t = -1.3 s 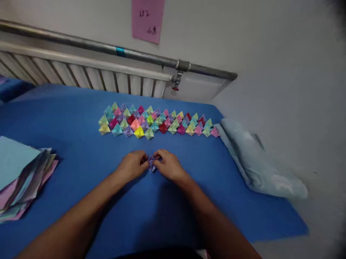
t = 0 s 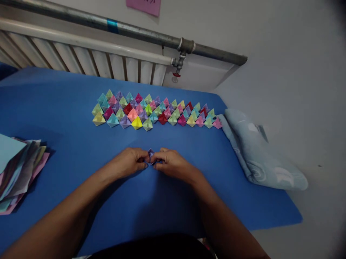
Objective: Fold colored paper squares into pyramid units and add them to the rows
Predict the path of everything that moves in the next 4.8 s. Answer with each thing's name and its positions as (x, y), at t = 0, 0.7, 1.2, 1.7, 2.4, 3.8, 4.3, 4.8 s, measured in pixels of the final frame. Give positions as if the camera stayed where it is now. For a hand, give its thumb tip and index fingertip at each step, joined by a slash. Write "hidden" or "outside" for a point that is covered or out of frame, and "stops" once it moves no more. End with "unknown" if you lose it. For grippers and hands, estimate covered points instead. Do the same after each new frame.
purple folded paper pyramid: (151, 157) (154, 159) (153, 160) (158, 129) (158, 126) stops
light blue paper square: (8, 150) (8, 150) (8, 150) (8, 150) (8, 150) (8, 150) (0, 151) outside
left hand: (146, 164)/(147, 165) (142, 155)/(140, 155) (142, 155)/(140, 156) (142, 154)/(139, 156) (142, 153)/(140, 156) (40, 175)/(35, 156) outside outside
right hand: (157, 164)/(150, 165) (163, 162)/(157, 160) (162, 163)/(158, 166) (163, 133)/(160, 134) (163, 128)/(160, 130) (171, 132)/(170, 130) (171, 140)/(172, 136) (170, 139)/(171, 137)

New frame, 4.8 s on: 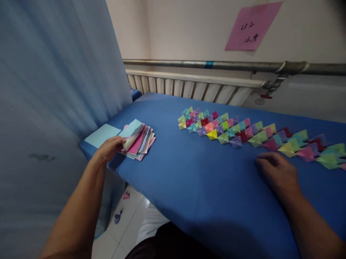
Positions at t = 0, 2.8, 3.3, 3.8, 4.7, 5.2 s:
light blue paper square: (131, 129) (130, 131) hidden hidden (197, 170) (197, 192)
right hand: (257, 158)/(259, 157) (257, 157)/(258, 155) (264, 160)/(260, 158) (263, 159)/(261, 158) (233, 188)/(226, 175) (248, 202)/(245, 197)

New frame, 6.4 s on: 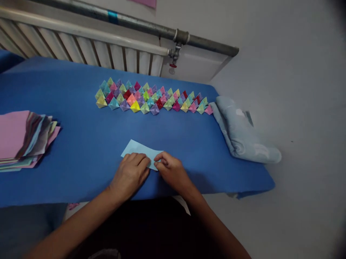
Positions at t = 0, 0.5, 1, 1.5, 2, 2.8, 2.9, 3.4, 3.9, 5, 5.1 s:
light blue paper square: (142, 154) (141, 154) (141, 152) (141, 152) (141, 152) (142, 153) (141, 154) (151, 161) (151, 164) (150, 158) (150, 157)
left hand: (149, 166)/(151, 163) (145, 166)/(147, 164) (147, 163)/(144, 164) (145, 159)/(140, 164) (145, 159)/(139, 163) (143, 168)/(146, 162) (147, 168)/(145, 162) (141, 166)/(142, 168) (142, 162)/(146, 163) (148, 168)/(149, 168) (148, 167)/(148, 167)
right hand: (157, 161)/(155, 160) (162, 162)/(155, 159) (161, 158)/(160, 160) (159, 156)/(162, 160) (159, 157)/(162, 160) (160, 163)/(155, 156) (158, 164)/(155, 157) (155, 167)/(152, 152) (148, 155)/(144, 150) (167, 164)/(163, 164) (166, 163)/(164, 164)

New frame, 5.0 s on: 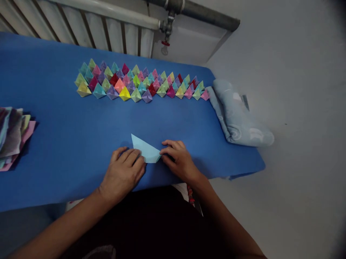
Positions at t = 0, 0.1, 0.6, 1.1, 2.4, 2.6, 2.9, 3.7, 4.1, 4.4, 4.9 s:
light blue paper square: (145, 150) (145, 149) (144, 147) (144, 147) (147, 107) (153, 91) (159, 98) (152, 103) (156, 109) stops
left hand: (143, 161)/(144, 160) (143, 160)/(144, 160) (142, 156)/(141, 160) (140, 156)/(146, 153) (145, 109)/(142, 113) (153, 92)/(148, 100) (153, 100)/(151, 107) (146, 97)/(145, 108) (150, 104)/(146, 112) (150, 104)/(146, 113) (152, 103)/(148, 112)
right hand: (163, 155)/(159, 154) (162, 154)/(160, 154) (160, 151)/(162, 154) (160, 151)/(162, 153) (153, 112)/(157, 108) (160, 98)/(162, 96) (164, 102)/(166, 100) (167, 92)/(166, 95) (166, 93)/(167, 92) (166, 93)/(168, 91) (164, 103)/(164, 102)

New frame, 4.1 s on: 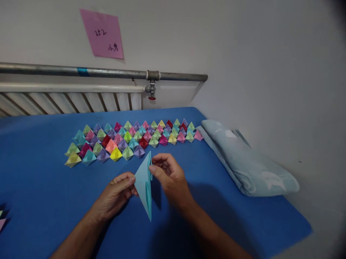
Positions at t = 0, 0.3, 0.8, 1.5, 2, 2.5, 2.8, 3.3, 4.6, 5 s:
light blue paper square: (144, 183) (144, 184) (147, 181) (146, 185) (143, 187) (143, 192) (141, 190) (138, 193) (136, 184) (135, 189)
left hand: (137, 176)/(134, 184) (136, 177)/(133, 187) (139, 176)/(137, 183) (139, 175)/(138, 186) (138, 175)/(139, 188) (138, 175)/(138, 185) (140, 178)/(137, 185) (137, 178)/(135, 181) (127, 171)/(126, 174) (131, 202)/(138, 194)
right hand: (151, 166)/(153, 161) (151, 167)/(154, 161) (152, 174)/(152, 172) (150, 182)/(145, 191) (148, 187)/(144, 196) (150, 188)/(145, 201) (148, 188)/(141, 197) (148, 190)/(140, 199) (140, 188)/(137, 182) (138, 191)/(135, 188)

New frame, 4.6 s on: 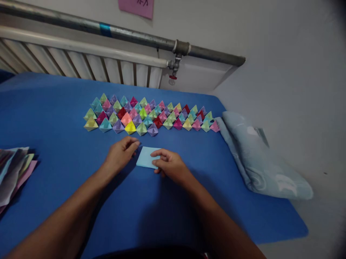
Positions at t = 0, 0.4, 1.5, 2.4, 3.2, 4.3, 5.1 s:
left hand: (142, 144)/(140, 147) (142, 172)/(149, 167) (141, 167)/(144, 166) (142, 167)/(144, 164) (139, 161)/(136, 167) (144, 169)/(147, 166) (142, 166)/(145, 166)
right hand: (152, 162)/(149, 156) (150, 164)/(146, 161) (158, 165)/(150, 164) (157, 161)/(150, 161) (154, 156)/(155, 159) (159, 154)/(160, 154) (154, 161)/(145, 163)

